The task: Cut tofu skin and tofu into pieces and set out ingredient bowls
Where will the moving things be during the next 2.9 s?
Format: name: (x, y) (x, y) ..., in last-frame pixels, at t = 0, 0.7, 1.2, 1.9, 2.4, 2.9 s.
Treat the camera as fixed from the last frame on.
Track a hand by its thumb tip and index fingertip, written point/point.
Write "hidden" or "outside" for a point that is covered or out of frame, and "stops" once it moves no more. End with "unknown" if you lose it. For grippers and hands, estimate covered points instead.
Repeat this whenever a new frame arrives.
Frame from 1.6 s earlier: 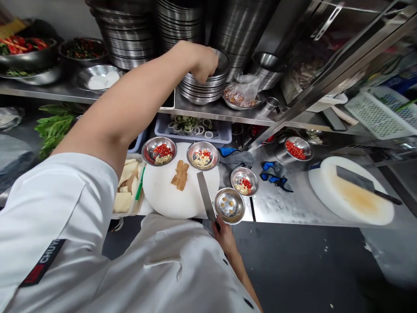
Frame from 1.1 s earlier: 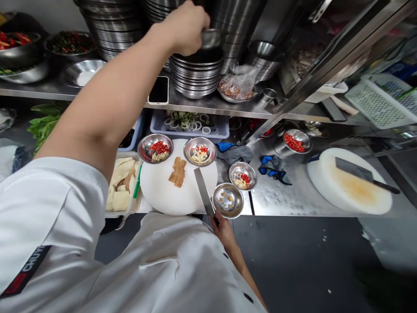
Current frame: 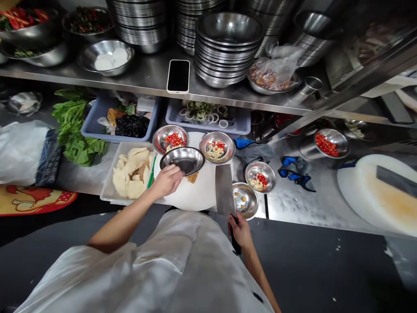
cleaver with black handle: (225, 196) (226, 194) (228, 199) (173, 183) (172, 180) (168, 179)
shallow steel bowl: (182, 161) (218, 147) stops
left hand: (181, 177)/(184, 178) (215, 162)/(214, 165) (145, 175)/(149, 172) (131, 124)/(137, 122) (155, 125)/(156, 115) unknown
right hand: (227, 214)/(229, 221) (227, 214)/(228, 219) (230, 217)/(232, 224) (179, 198)/(186, 198) (177, 193)/(181, 198) (179, 193)/(179, 198)

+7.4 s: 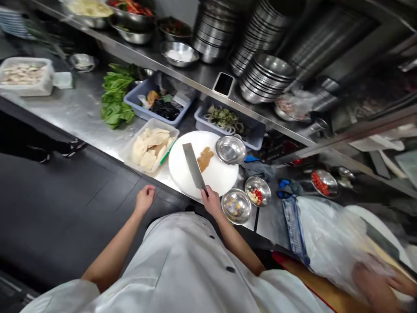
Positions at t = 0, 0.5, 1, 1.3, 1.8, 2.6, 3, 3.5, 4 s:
cleaver with black handle: (194, 168) (229, 193) (200, 180) (204, 175) (231, 197) (208, 173) (198, 165) stops
bunch of cut brown tofu skin pieces: (205, 159) (201, 164) (206, 159) (211, 155) (229, 150) stops
long brown tofu skin strip: hidden hidden hidden hidden hidden hidden (160, 145) (156, 154) (153, 154)
left hand: (152, 192)/(155, 190) (211, 156)/(214, 152) (205, 166)/(209, 156) (212, 158)/(217, 148) (211, 143)/(212, 142) (168, 149)/(170, 148) (159, 147)/(160, 143) (166, 153)/(163, 150) (165, 149)/(165, 148)
right hand: (202, 190)/(203, 194) (232, 208)/(231, 215) (200, 188)/(200, 194) (204, 182)/(204, 188) (229, 213)/(226, 221) (212, 194)/(212, 196) (204, 185)/(204, 187) stops

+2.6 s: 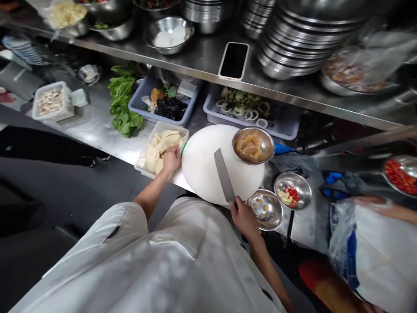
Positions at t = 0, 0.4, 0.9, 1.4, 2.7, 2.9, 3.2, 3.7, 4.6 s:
cleaver with black handle: (225, 177) (214, 168) (215, 169) (216, 168) (235, 185) (237, 187) (245, 188) (226, 170) (244, 203)
long brown tofu skin strip: hidden (172, 149) (169, 159) (166, 161) (218, 160) (209, 168) (210, 166) (208, 160) (211, 160)
left hand: (179, 154)/(182, 152) (171, 151)/(172, 146) (179, 157)/(175, 153) (176, 154)/(177, 151) (210, 163)/(215, 162) (205, 174)/(210, 173) (196, 162)/(199, 163) (198, 160)/(202, 155) (200, 163)/(203, 158)
right hand: (231, 203)/(231, 203) (221, 192)/(221, 193) (222, 191)/(221, 190) (223, 190)/(222, 190) (238, 204)/(240, 212) (241, 208)/(244, 215) (249, 209)/(251, 215) (237, 195)/(237, 195) (265, 230)/(259, 224)

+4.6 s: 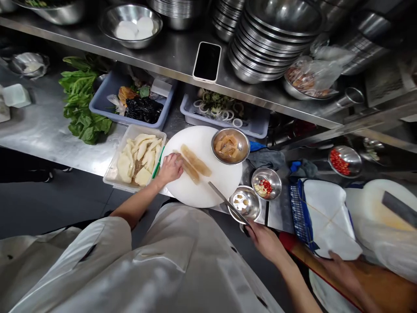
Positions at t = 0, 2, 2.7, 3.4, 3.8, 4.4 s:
cleaver with black handle: (227, 203) hidden (200, 185) (236, 205) (224, 189) (223, 188)
long brown tofu skin strip: (192, 163) (190, 158) (191, 162) (197, 174) stops
left hand: (181, 168)/(184, 162) (189, 153)/(191, 146) (190, 172)/(189, 155) (192, 173)/(189, 168) (193, 176)/(190, 167) (207, 181)/(208, 169)

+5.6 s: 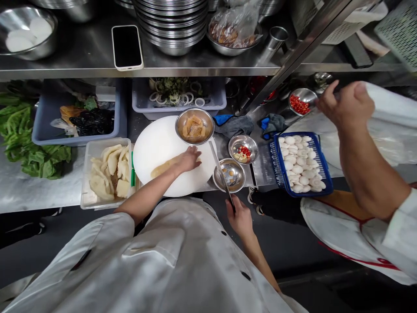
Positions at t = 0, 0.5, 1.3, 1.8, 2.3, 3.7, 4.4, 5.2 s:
cleaver with black handle: (220, 172) (221, 177) (183, 152) (195, 159) (220, 181) (189, 169) (181, 169) (172, 178)
left hand: (199, 162)/(200, 155) (196, 164)/(199, 164) (165, 147)/(167, 145) (167, 148)/(171, 143) (181, 153)/(186, 154) (177, 173)/(176, 161) (178, 172)/(177, 161) (169, 174)/(168, 168)
right hand: (228, 201)/(226, 195) (228, 204)/(227, 202) (198, 174)/(199, 172) (218, 175)/(216, 172) (233, 206)/(233, 211) (202, 201)/(201, 195) (192, 199)/(191, 194) (185, 213)/(184, 206)

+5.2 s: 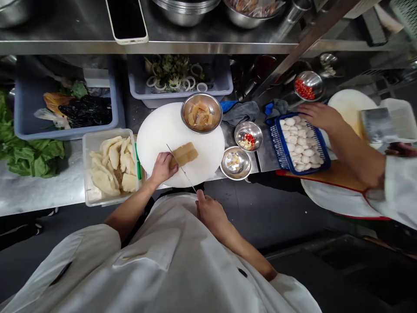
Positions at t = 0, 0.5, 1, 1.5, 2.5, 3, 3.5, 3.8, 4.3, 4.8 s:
cleaver with black handle: (182, 169) (179, 160) (229, 144) (227, 142) (225, 142) (226, 141) stops
left hand: (176, 165)/(175, 159) (176, 165)/(175, 159) (188, 129)/(190, 127) (191, 124)/(193, 122) (207, 125)/(205, 115) (210, 121)/(207, 118) (188, 146)/(187, 138) (191, 152)/(195, 146) (198, 129)/(198, 114) (183, 156)/(186, 151)
right hand: (199, 203)/(196, 196) (195, 190)/(193, 188) (225, 172)/(224, 168) (225, 167)/(222, 168) stops

